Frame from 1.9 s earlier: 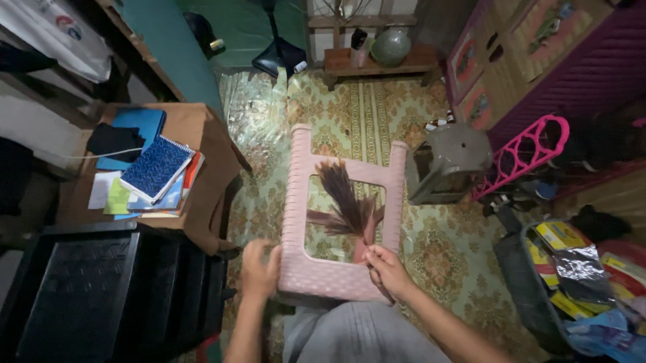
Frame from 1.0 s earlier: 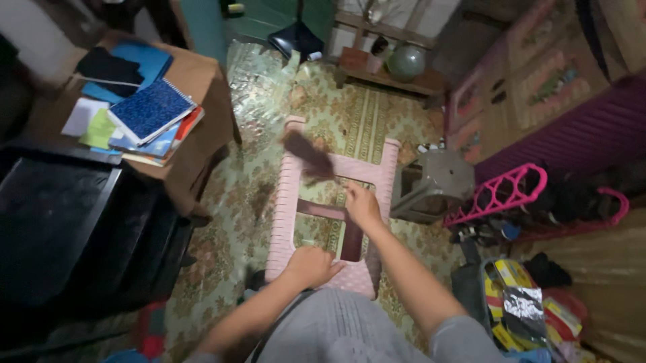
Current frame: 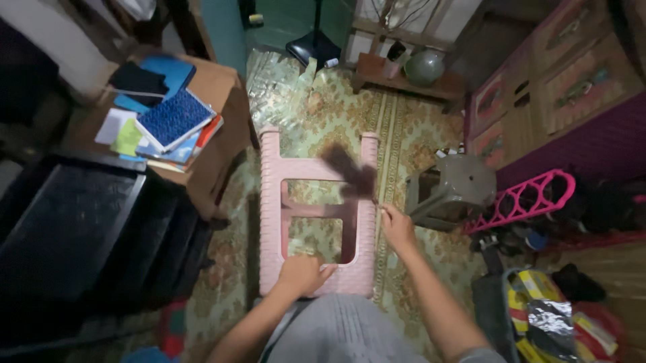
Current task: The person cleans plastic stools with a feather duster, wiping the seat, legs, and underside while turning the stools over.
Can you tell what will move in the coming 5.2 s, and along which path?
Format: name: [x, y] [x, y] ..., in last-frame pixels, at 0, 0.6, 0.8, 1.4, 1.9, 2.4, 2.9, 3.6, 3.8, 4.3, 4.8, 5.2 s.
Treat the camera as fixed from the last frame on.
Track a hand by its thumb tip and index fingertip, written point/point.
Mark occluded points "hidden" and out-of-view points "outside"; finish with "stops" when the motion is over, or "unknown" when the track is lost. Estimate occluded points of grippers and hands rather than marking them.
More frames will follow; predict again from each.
pink plastic stool: [318, 220] [313, 217] [316, 219] [314, 221] [313, 214] [306, 219] [319, 214] [338, 218] [336, 219] [334, 218] [330, 216] [358, 227]
brown feather duster: [356, 177] [357, 184] [367, 187] [372, 214] [358, 241] [368, 236] [363, 201] [397, 160] [392, 163] [384, 181] [375, 200] [346, 203]
left hand: [335, 266]/[316, 270] [327, 265]/[312, 265] [329, 264]/[313, 263] [326, 236]/[312, 239] [304, 192]/[304, 206] [288, 200]/[294, 209] [332, 243]/[321, 247] [349, 267]/[338, 268] [349, 267]/[337, 270] [345, 261]/[334, 263] [293, 229]/[284, 238] [321, 231]/[317, 230]
right hand: [385, 208]/[386, 200] [382, 221]/[383, 217] [383, 225]/[383, 219] [387, 258]/[387, 254] [377, 288]/[376, 283] [375, 284]/[376, 283] [393, 241]/[392, 234] [416, 201]/[419, 197] [414, 200]/[415, 195] [392, 241]/[386, 245] [378, 242]/[372, 245] [356, 244]/[350, 249]

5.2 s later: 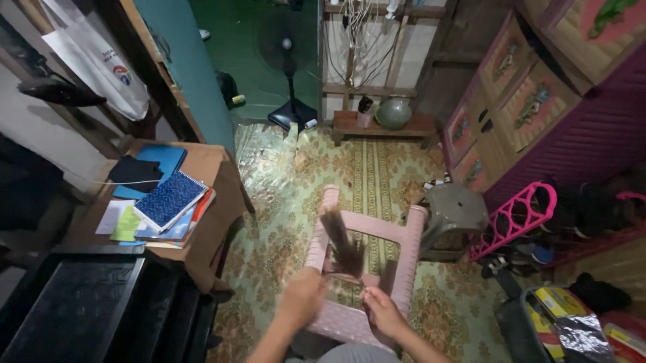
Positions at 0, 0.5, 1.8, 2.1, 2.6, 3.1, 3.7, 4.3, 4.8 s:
pink plastic stool: [361, 274] [347, 278] [338, 271] [334, 268] [323, 274] [314, 265] [333, 275] [297, 281] [331, 277]
brown feather duster: [345, 252] [336, 255] [372, 241] [300, 271] [362, 233] [372, 297] [365, 301] [356, 279] [385, 246]
left hand: [324, 285]/[320, 284] [361, 325]/[340, 327] [348, 328]/[332, 329] [347, 331]/[329, 333] [339, 332]/[323, 334] [330, 290]/[318, 291] [311, 251]/[318, 257] [316, 278]/[311, 292] [345, 321]/[335, 326]
right hand: [363, 291]/[359, 298] [368, 280]/[366, 274] [397, 278]/[397, 272] [348, 287]/[340, 278] [385, 270]/[383, 266] [390, 344]/[390, 339] [392, 350]/[393, 348] [383, 317]/[383, 312] [409, 284]/[411, 278]

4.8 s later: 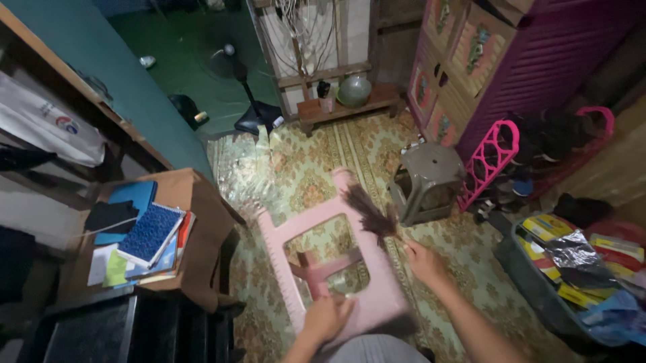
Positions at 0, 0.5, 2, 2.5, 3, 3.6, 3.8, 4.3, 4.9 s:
pink plastic stool: [328, 262] [337, 268] [337, 267] [319, 261] [318, 256] [313, 252] [329, 251] [323, 247] [348, 240]
brown feather duster: [374, 217] [373, 231] [382, 202] [401, 258] [382, 252] [359, 221] [354, 204] [378, 207] [357, 219]
left hand: [351, 300]/[344, 307] [355, 304]/[345, 312] [367, 307]/[356, 312] [338, 268]/[336, 279] [295, 247]/[304, 248] [322, 267]/[323, 274] [341, 283]/[336, 291] [338, 283]/[330, 292] [294, 268]/[288, 269]
right hand: [406, 247]/[407, 240] [406, 261]/[407, 255] [416, 237]/[412, 229] [429, 292]/[429, 287] [415, 288]/[413, 282] [399, 242]/[398, 237] [393, 223]/[392, 217] [394, 236]/[395, 246] [386, 258]/[385, 265]

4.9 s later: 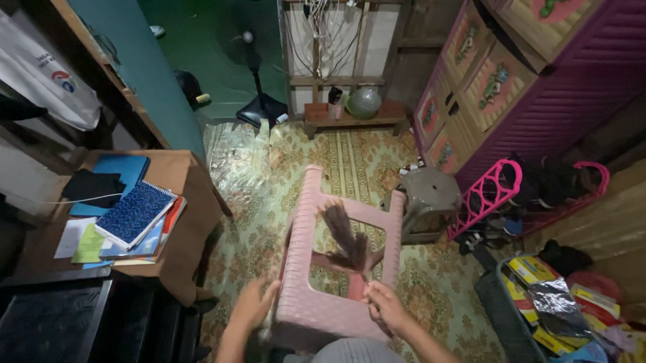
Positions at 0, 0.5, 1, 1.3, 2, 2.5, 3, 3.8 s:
pink plastic stool: [336, 264] [337, 278] [330, 277] [321, 275] [306, 267] [330, 273] [297, 264] [298, 258]
brown feather duster: [348, 244] [328, 271] [314, 221] [283, 233] [346, 239] [317, 217] [359, 231] [332, 295]
left hand: [277, 284]/[270, 283] [355, 324]/[333, 323] [354, 326]/[331, 327] [348, 322]/[327, 325] [331, 315]/[314, 316] [347, 329]/[327, 327] [320, 310]/[305, 312] [256, 247]/[272, 246]
right hand: [371, 289]/[369, 296] [358, 306]/[359, 312] [344, 252]/[338, 241] [328, 244]/[320, 236] [378, 270]/[377, 262] [344, 250]/[340, 242] [380, 266]/[380, 259] [362, 334]/[360, 327]

